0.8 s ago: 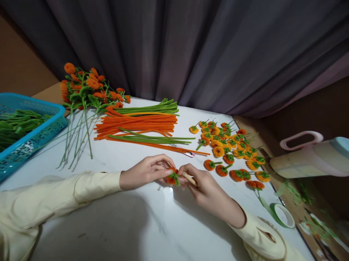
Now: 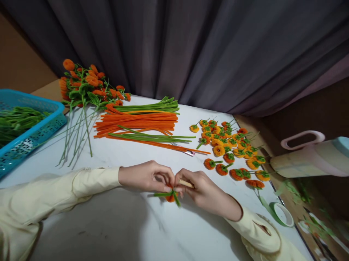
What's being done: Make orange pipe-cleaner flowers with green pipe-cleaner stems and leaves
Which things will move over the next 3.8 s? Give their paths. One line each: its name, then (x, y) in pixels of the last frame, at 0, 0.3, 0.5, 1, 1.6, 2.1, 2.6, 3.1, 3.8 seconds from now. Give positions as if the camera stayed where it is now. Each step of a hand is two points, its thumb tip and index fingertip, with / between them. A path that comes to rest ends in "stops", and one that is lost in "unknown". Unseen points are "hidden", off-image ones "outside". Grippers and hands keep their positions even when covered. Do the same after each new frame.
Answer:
orange pipe-cleaner flower with green stem: (171, 195) (173, 176) (171, 171) (172, 172) (173, 176) (170, 170) (171, 176) stops
thin wooden stick: (187, 184) (193, 163) (191, 170) (185, 172) (183, 174) (182, 165) (181, 165) (179, 165) (186, 171)
left hand: (172, 194)/(173, 189) (174, 172)/(176, 166) (172, 165)/(174, 164) (174, 172)/(175, 168) (175, 173)/(174, 170) (174, 168)/(173, 164) (172, 180)/(175, 173) (174, 173)/(174, 170) (175, 172)/(174, 170)
right hand: (180, 187)/(177, 188) (184, 165)/(181, 158) (180, 171)/(179, 170) (182, 173)/(177, 173) (184, 176)/(176, 174) (182, 169)/(179, 164) (183, 176)/(177, 177) (187, 181)/(178, 181) (186, 192)/(178, 181)

